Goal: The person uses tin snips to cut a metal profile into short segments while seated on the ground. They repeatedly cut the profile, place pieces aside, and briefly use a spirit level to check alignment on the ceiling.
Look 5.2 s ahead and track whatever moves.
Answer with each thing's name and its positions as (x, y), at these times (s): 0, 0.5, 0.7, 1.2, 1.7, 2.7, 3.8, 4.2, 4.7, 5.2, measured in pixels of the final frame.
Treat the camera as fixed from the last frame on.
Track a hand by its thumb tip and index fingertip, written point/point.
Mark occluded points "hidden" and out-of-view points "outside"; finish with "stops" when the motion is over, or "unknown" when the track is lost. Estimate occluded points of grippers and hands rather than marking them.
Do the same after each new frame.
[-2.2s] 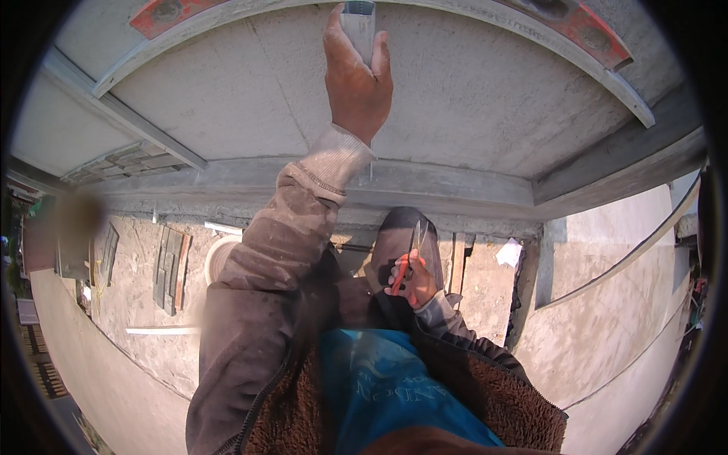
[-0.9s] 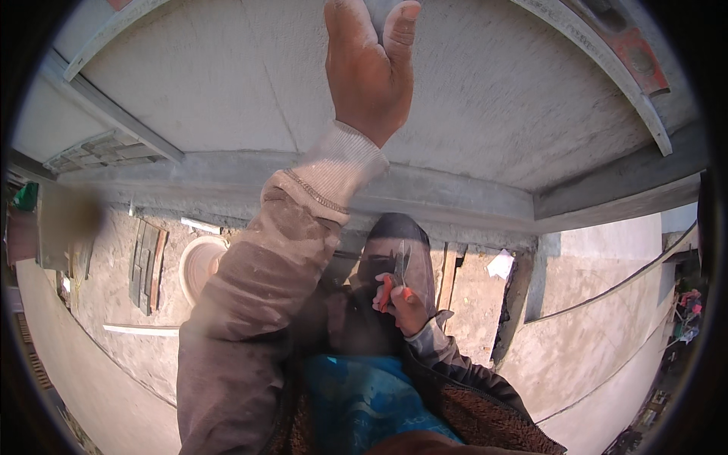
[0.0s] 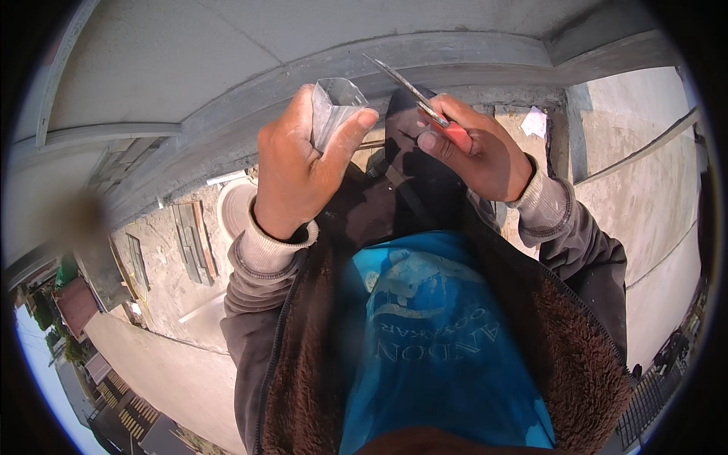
silver hollow metal profile: (332, 121) (360, 157) (358, 167) (352, 192) (352, 199) (339, 209) (341, 221) (340, 198) (308, 205) (327, 207)
orange-handled tin snips: (427, 107) (416, 148) (411, 155) (403, 176) (397, 178) (399, 183) (393, 196) (393, 175) (375, 150) (374, 141)
left hand: (372, 115)/(332, 120) (394, 161)/(361, 163) (389, 172)/(365, 166) (376, 202)/(363, 169) (379, 211)/(363, 171) (347, 231)/(360, 192) (354, 241)/(375, 195) (359, 214)/(345, 185) (262, 142)/(334, 171) (299, 186)/(359, 164)
right hand: (416, 143)/(427, 120) (414, 178)/(420, 141) (412, 191)/(416, 146) (406, 209)/(416, 160) (398, 209)/(408, 160) (404, 211)/(413, 167) (403, 228)/(407, 174) (399, 204)/(411, 149) (371, 173)/(388, 116) (371, 164)/(392, 119)

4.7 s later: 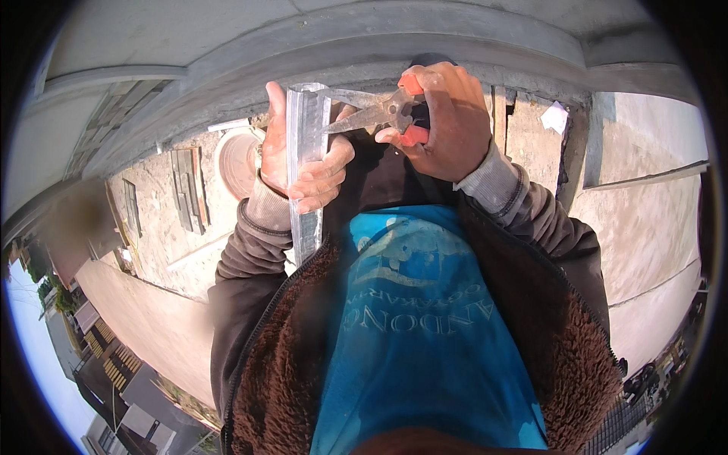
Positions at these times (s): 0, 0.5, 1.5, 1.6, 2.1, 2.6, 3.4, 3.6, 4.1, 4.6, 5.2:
silver hollow metal profile: (307, 159) (328, 164) (333, 176) (332, 174) (313, 173) (167, 96) (153, 65) (221, 73) (238, 79) (205, 70) outside
orange-handled tin snips: (389, 110) (390, 101) (397, 113) (395, 110) (442, 88) (443, 117) (454, 69) (468, 18) (467, 23) (452, 30) (456, 79)
left hand: (266, 87)/(341, 126) (300, 138)/(370, 123) (326, 136)/(371, 140) (323, 131)/(370, 137) (300, 110)/(345, 142) unknown
right hand: (381, 134)/(409, 77) (383, 125)/(412, 81) (396, 134)/(418, 90) (398, 127)/(416, 89) (423, 110)/(437, 103) (433, 124)/(432, 144) (421, 78)/(418, 74) (409, 30)/(418, 26) (400, 30)/(420, 30) (397, 33)/(407, 22) (435, 74)/(432, 73)

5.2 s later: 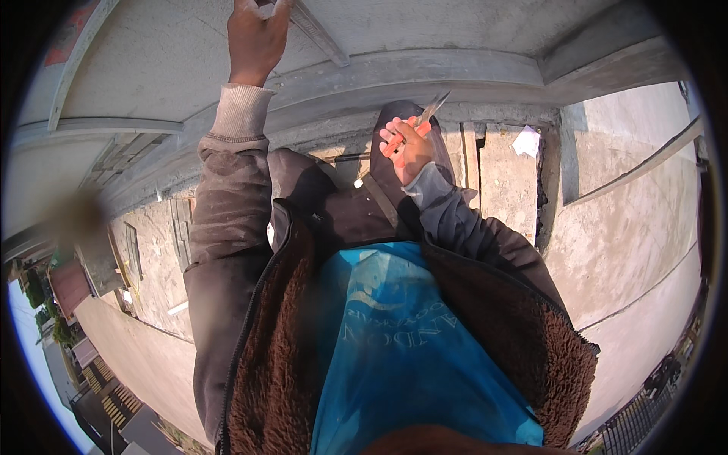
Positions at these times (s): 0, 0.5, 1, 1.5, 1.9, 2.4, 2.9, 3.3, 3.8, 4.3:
silver hollow metal profile: (265, 8) (281, 4) outside outside outside (178, 121) (243, 150) (276, 177) (302, 172) (323, 190)
orange-handled tin snips: (419, 123) (416, 126) (414, 129) (429, 79) (438, 69) (443, 100) (388, 69) (351, 86) (397, 159) (375, 183)
left hand: outside (312, 0)/outside outside outside outside (103, 135)/(113, 132) (191, 194)/(211, 175) (268, 160)/(264, 136) (316, 178)/(296, 144) (333, 195)/(312, 162)
right hand: (398, 121)/(397, 120) (398, 129)/(397, 128) (398, 128)/(396, 128) (404, 89)/(401, 84) (408, 85)/(405, 65) (389, 118)/(401, 101) (319, 87)/(347, 65) (292, 137)/(306, 104) (377, 187)/(390, 172) (368, 210)/(383, 179)

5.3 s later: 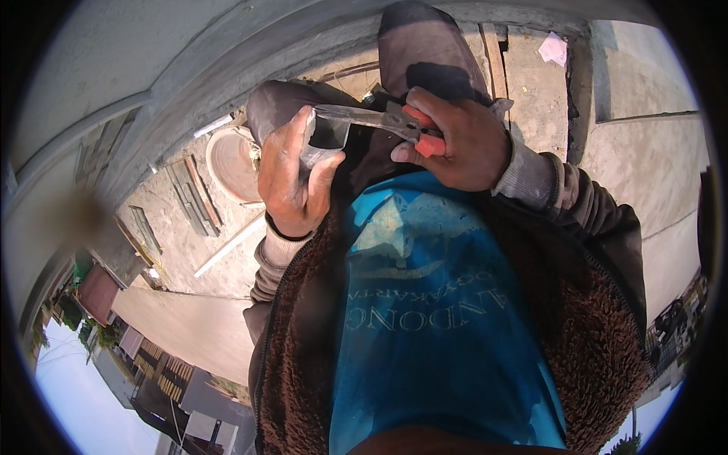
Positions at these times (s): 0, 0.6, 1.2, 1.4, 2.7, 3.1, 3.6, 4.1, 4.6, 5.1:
orange-handled tin snips: (392, 122) (390, 121) (383, 133) (383, 128) (391, 104) (398, 112) (386, 125) (387, 125) (380, 130) (389, 126)
left hand: (341, 150)/(304, 110) (335, 153)/(296, 114) (342, 157)/(305, 116) (339, 154)/(308, 114) (314, 152)/(318, 130) (301, 134)/(310, 126) (351, 143)/(325, 119) (348, 144)/(316, 133) (341, 144)/(312, 123) (319, 163)/(328, 137)
right hand: (395, 161)/(415, 118) (391, 153)/(404, 111) (382, 174)/(394, 140) (384, 166)/(387, 147) (389, 131)/(402, 113) (405, 149)/(419, 123) (386, 154)/(393, 151) (390, 153)/(393, 151) (380, 158)/(398, 165) (397, 176)/(401, 114)

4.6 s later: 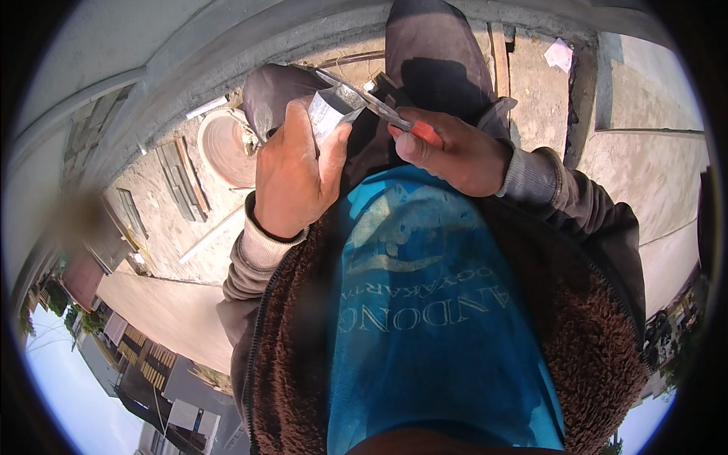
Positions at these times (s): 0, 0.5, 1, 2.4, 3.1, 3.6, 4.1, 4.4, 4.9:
silver hollow metal profile: (326, 119) (326, 141) (332, 144) (323, 127) (315, 147) (316, 157) (329, 167) (325, 168) (314, 131)
orange-handled tin snips: (389, 115) (398, 112) (395, 119) (379, 118) (387, 128) (387, 125) (379, 132) (375, 131) (390, 118)
left hand: (348, 126)/(318, 103) (325, 143)/(334, 118) (340, 148)/(336, 127) (326, 128)/(314, 117) (309, 158)/(312, 115) (349, 177)/(319, 134) (358, 178)/(347, 128) (355, 181)/(345, 133) (350, 143)/(323, 105)
right hand: (390, 143)/(404, 154) (403, 165)/(410, 101) (398, 171)/(406, 106) (374, 160)/(378, 133) (384, 183)/(402, 131) (384, 171)/(403, 126) (383, 182)/(397, 132) (379, 180)/(396, 134) (387, 166)/(396, 128)

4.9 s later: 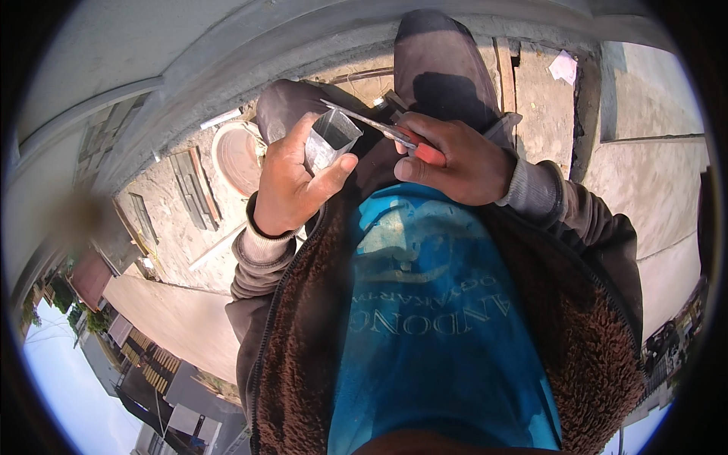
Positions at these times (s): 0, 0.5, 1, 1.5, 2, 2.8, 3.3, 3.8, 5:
silver hollow metal profile: (324, 148) (284, 164) (302, 169) (308, 172) (307, 175) (329, 183) (327, 189) (317, 183) (321, 183)
orange-handled tin snips: (396, 135) (357, 84) (361, 89) (371, 99) (403, 70) (399, 128) (402, 136) (398, 135) (399, 144)
left hand: (358, 159)/(334, 123) (238, 105)/(306, 116) (269, 106)/(332, 118) (275, 110)/(329, 136) (261, 130)/(330, 146) (326, 122)/(371, 150) (327, 133)/(367, 147) (316, 129)/(355, 142) (327, 129)/(357, 134)
right hand: (392, 181)/(402, 145) (342, 125)/(373, 55) (355, 123)/(381, 65) (372, 133)/(394, 74) (392, 105)/(403, 91) (400, 155)/(405, 141) (400, 163)/(399, 137) (400, 165)/(401, 149) (407, 165)/(404, 156)

